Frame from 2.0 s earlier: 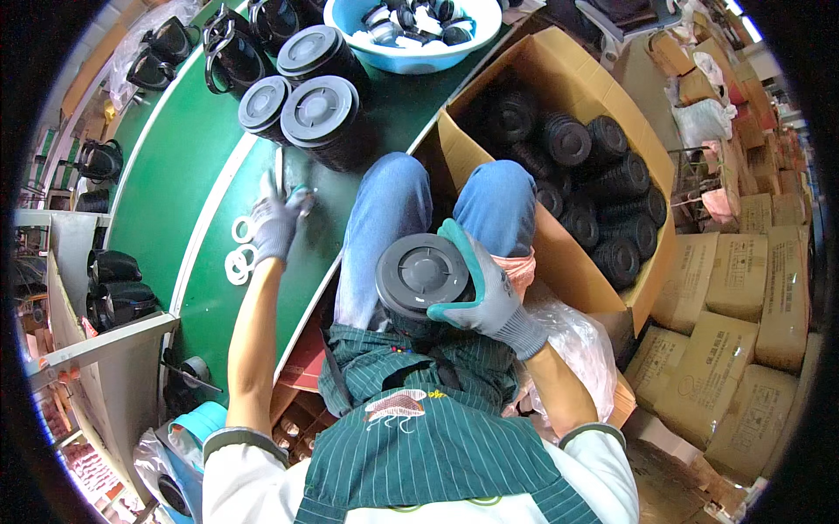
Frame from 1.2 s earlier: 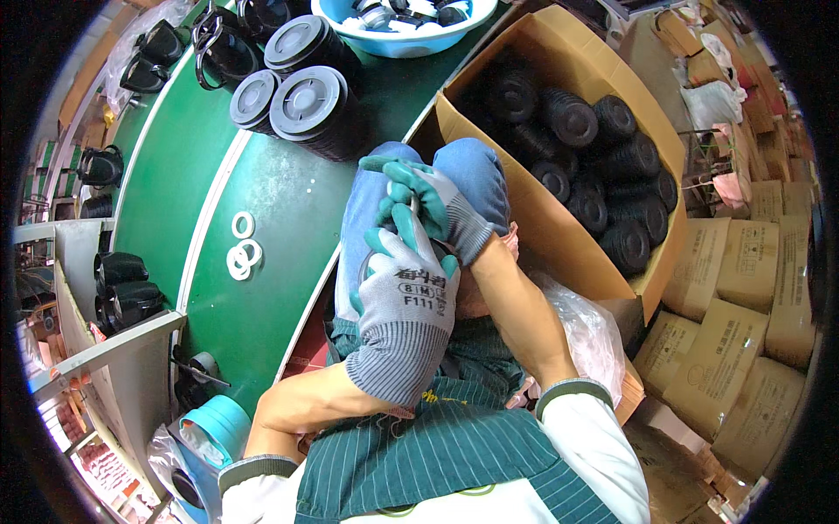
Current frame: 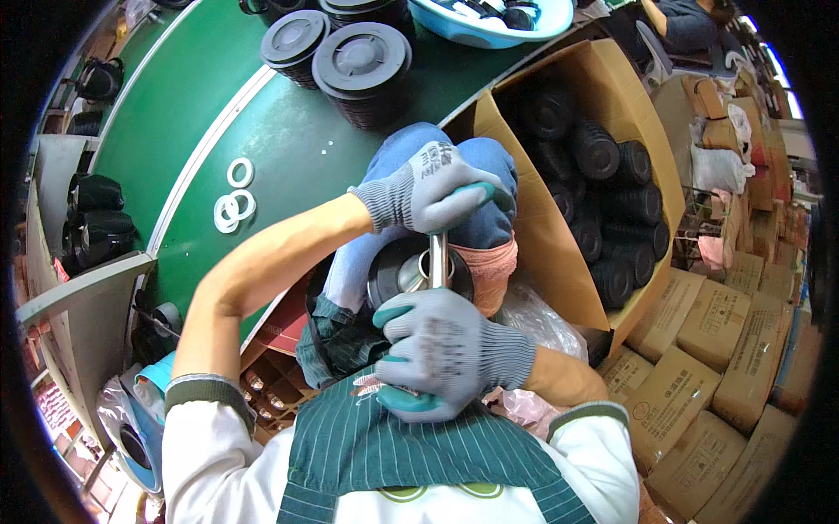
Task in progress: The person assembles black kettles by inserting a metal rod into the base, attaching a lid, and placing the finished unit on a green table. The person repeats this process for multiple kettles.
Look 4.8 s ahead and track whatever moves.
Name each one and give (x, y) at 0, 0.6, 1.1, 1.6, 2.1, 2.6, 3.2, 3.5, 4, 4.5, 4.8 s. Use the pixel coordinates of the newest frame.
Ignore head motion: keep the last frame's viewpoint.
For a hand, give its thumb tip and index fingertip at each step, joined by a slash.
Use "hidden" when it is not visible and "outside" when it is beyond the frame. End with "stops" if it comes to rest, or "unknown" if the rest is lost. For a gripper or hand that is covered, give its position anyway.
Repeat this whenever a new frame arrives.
metal T-handle wrench: (438, 262) (271, 172) (277, 164) stops
black kettle: (417, 282) (415, 300) (314, 224) (211, 15) outside stops
black kettle: (96, 195) (96, 195) (96, 195) (96, 195) (93, 188) (136, 129) (290, 205) (263, 219) (293, 218) (303, 237) (317, 215)
round black base lid: (362, 59) (362, 59) (362, 59) (362, 59) (362, 59) (362, 59) (362, 59) (362, 59) (335, 66) (309, 234) (405, 188)
left hand: (480, 197)/(502, 199) (284, 193)/(270, 191) (278, 301)/(246, 250) (213, 22)/(190, 11) (105, 152)/(89, 158) (123, 166)/(117, 137) (231, 255)/(208, 218) (252, 228)/(267, 205) (284, 233)/(299, 216) (317, 261)/(318, 205) (245, 220)/(238, 191)
right hand: (395, 404)/(397, 374) (420, 352)/(440, 273) (421, 184)/(382, 181) (371, 207)/(349, 211) (387, 209)/(365, 215) (278, 220)/(259, 172) (313, 263)/(324, 201) (294, 280)/(277, 212) (317, 131)/(338, 38) (354, 336)/(288, 205) (386, 285)/(402, 129)

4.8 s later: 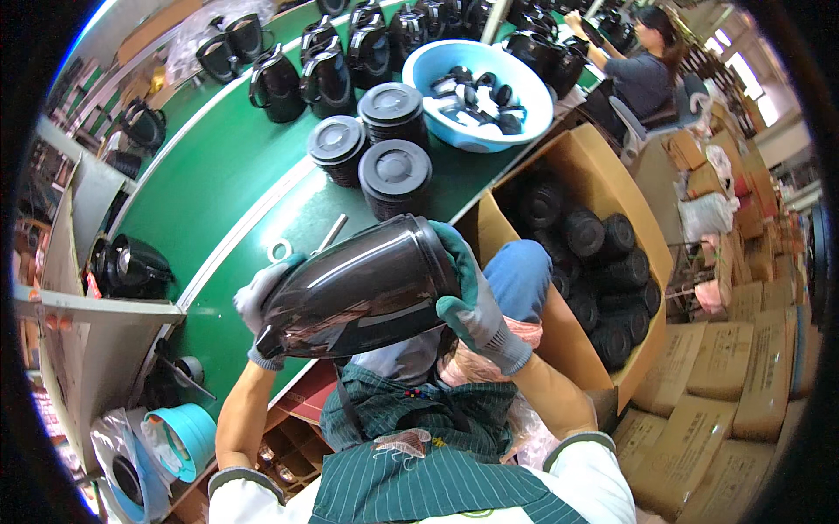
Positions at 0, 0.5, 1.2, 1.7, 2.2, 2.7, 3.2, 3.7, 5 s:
metal T-handle wrench: (330, 236) (330, 236) (330, 236) (330, 236) (330, 236) (330, 236) (330, 236) (330, 236) (421, 276)
black kettle: (357, 291) (373, 296) (376, 346) (365, 295) (377, 311) (396, 309) (411, 325) (472, 315) (441, 356)
round black base lid: (439, 262) (451, 275) (439, 347) (449, 285) (462, 306) (484, 304) (499, 338) (554, 309) (445, 330)
left hand: (294, 289)/(289, 264) (306, 286)/(295, 270) (348, 300)/(350, 279) (313, 283)/(318, 260) (328, 291)/(334, 270) (344, 300)/(346, 271) (345, 299)/(373, 295) (415, 320)/(417, 267) (397, 303)/(399, 261)
right hand: (430, 324)/(431, 223) (439, 281)/(441, 220) (437, 427)/(420, 330) (470, 343)/(483, 247) (469, 338)/(460, 256) (459, 349)/(492, 262) (477, 412)/(508, 298) (548, 320)/(535, 277) (455, 363)/(473, 290)

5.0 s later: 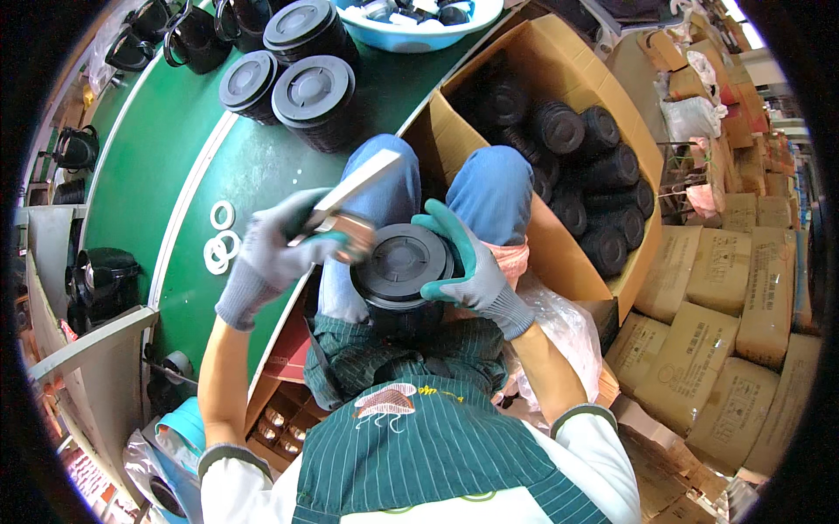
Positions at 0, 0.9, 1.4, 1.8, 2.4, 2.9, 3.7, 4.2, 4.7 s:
metal T-handle wrench: (347, 210) (403, 273) (403, 271) (399, 267) (259, 214) stops
black kettle: (402, 295) (393, 306) (393, 306) (393, 306) (391, 324) (315, 264) (197, 70) stops
black kettle: (107, 279) (107, 279) (107, 279) (107, 279) (107, 279) (107, 279) (107, 279) (106, 279) (189, 242)
round black base lid: (401, 263) (405, 288) (382, 275) (357, 275) (389, 311) (370, 183) hidden hidden hidden
left hand: (337, 244)/(331, 193) (380, 242)/(400, 214) (471, 204)/(485, 211) (396, 165)/(419, 146) (243, 221)/(234, 216) (285, 361)/(212, 319) (192, 76)/(175, 52) (115, 286)/(103, 282) (203, 319)/(180, 294)
right hand: (421, 301)/(430, 208) (496, 271)/(492, 298) (372, 402)/(397, 383) (391, 369)/(379, 320) (409, 378)/(405, 297) (408, 222)/(386, 204) (337, 217)/(313, 224) (331, 250)/(308, 258) (233, 283)/(203, 257)

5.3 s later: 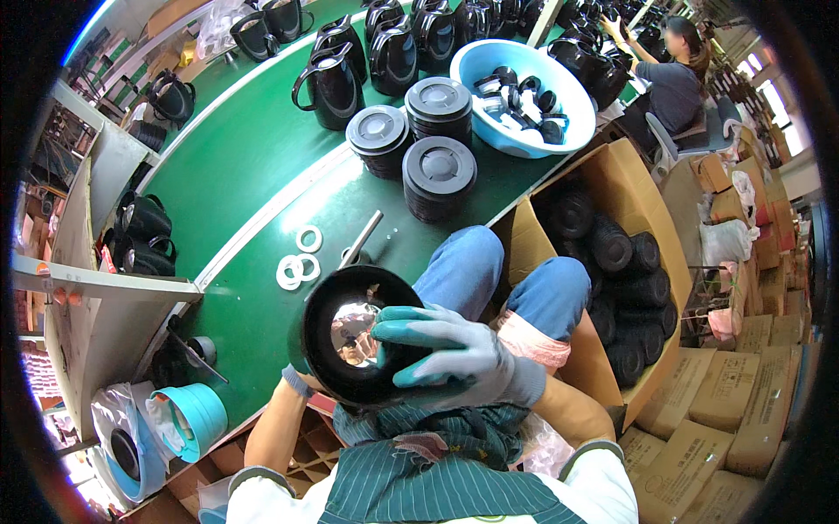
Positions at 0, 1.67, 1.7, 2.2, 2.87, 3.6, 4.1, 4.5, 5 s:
black kettle: (361, 334) (386, 337) (386, 337) (382, 293) (393, 306) (419, 303) (459, 331) (465, 321) (451, 321)
round black base lid: (439, 166) (443, 341) (442, 340) (475, 283) (481, 307) (527, 302) (532, 326) (568, 344) (532, 339)
left hand: (369, 347)/(365, 303) (393, 311)/(405, 282) (391, 308)/(402, 279) (334, 277)/(324, 250) (328, 282)/(346, 277) (350, 279)/(353, 256) (422, 320)/(446, 286) (369, 290)/(378, 258) (376, 291)/(385, 240)
right hand: (422, 402)/(409, 369) (454, 405)/(435, 351) (454, 405)/(436, 347) (472, 343)/(481, 266) (478, 344)/(492, 275) (535, 344)/(528, 262) (520, 329)/(532, 293) (564, 382)/(579, 294) (488, 386)/(525, 304)

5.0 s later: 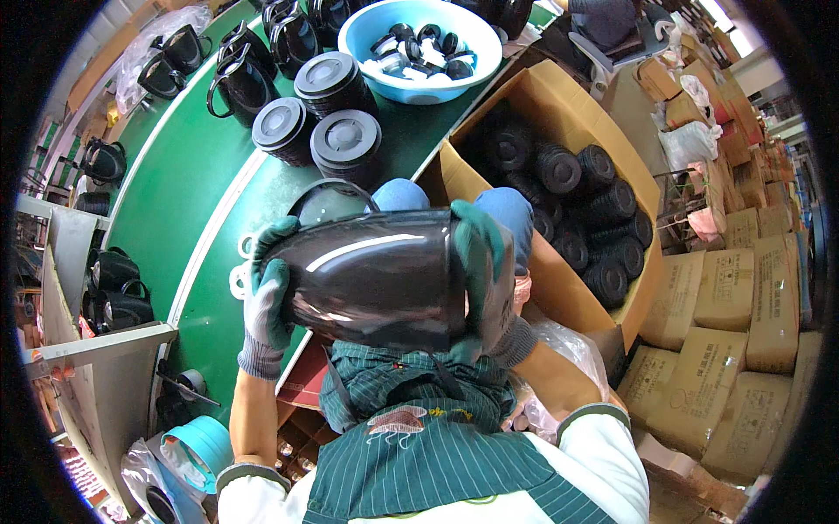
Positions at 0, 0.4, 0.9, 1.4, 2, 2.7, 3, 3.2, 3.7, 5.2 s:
black kettle: (371, 279) (455, 264) (480, 281) (342, 288) (191, 173) (216, 100) stops
black kettle: (114, 271) (114, 271) (114, 271) (114, 271) (114, 271) (101, 273) (124, 232) (168, 227) (308, 261) (324, 306)
round black base lid: (461, 278) (445, 274) (421, 268) (391, 261) hidden hidden hidden hidden hidden hidden
round black base lid: (346, 139) (346, 139) (346, 139) (346, 139) (346, 139) (346, 139) (346, 139) (346, 139) (346, 139) (355, 285)
left hand: (278, 268)/(290, 219) (407, 375)/(370, 218) (424, 404)/(397, 242) (248, 283)/(273, 253) (183, 156)/(161, 150) (115, 243)/(104, 245) (133, 243)/(126, 226) (180, 263)/(173, 229) (255, 320)/(236, 291) (354, 332)/(360, 291)
right hand: (430, 337)/(444, 242) (523, 261)/(483, 225) (525, 271)/(497, 239) (398, 320)/(380, 201) (345, 253)/(336, 231) (336, 255)/(333, 237) (315, 262)/(304, 234) (243, 268)/(206, 213) (366, 300)/(372, 250) (390, 358)/(326, 266)

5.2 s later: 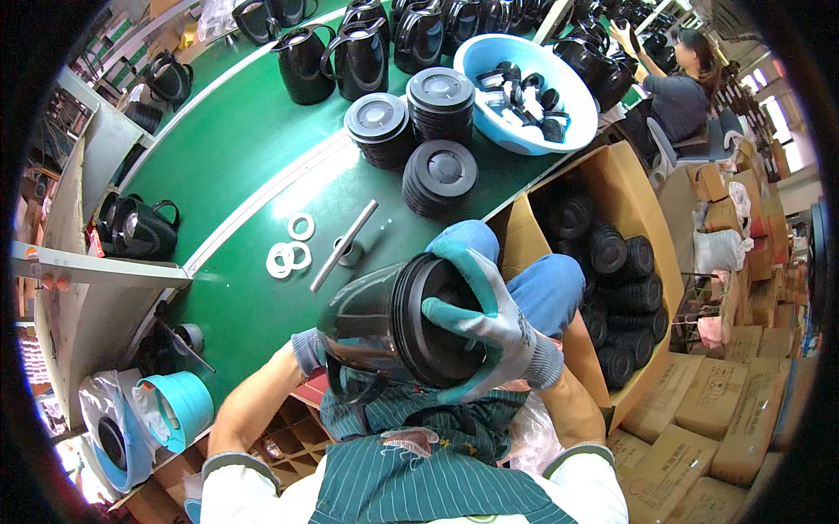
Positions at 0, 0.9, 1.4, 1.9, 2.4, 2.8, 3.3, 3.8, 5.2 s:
metal T-handle wrench: (345, 246) (345, 246) (345, 246) (345, 246) (345, 246) (345, 246) (345, 246) (345, 246) (488, 326)
black kettle: (378, 321) (413, 325) (413, 309) (411, 296) (428, 305) (500, 309) (557, 354) (467, 352) (492, 351)
round black base lid: (439, 321) (496, 330) (504, 311) (502, 297) (525, 309) (567, 312) (528, 320) (483, 328) (490, 344)
left hand: (391, 351)/(411, 314) (355, 295)/(367, 275) (341, 281)/(360, 263) (354, 281)/(359, 257) (355, 278)/(361, 257) (453, 337)/(464, 261) (518, 426)/(548, 311) (401, 351)/(420, 337) (466, 265)/(476, 264)
right hand: (443, 394)/(427, 298) (489, 327)/(484, 289) (492, 352)/(508, 280) (499, 340)/(504, 260) (520, 340)/(522, 276) (540, 315)/(544, 280) (575, 327)/(550, 286) (505, 362)/(513, 295) (564, 358)/(537, 374)

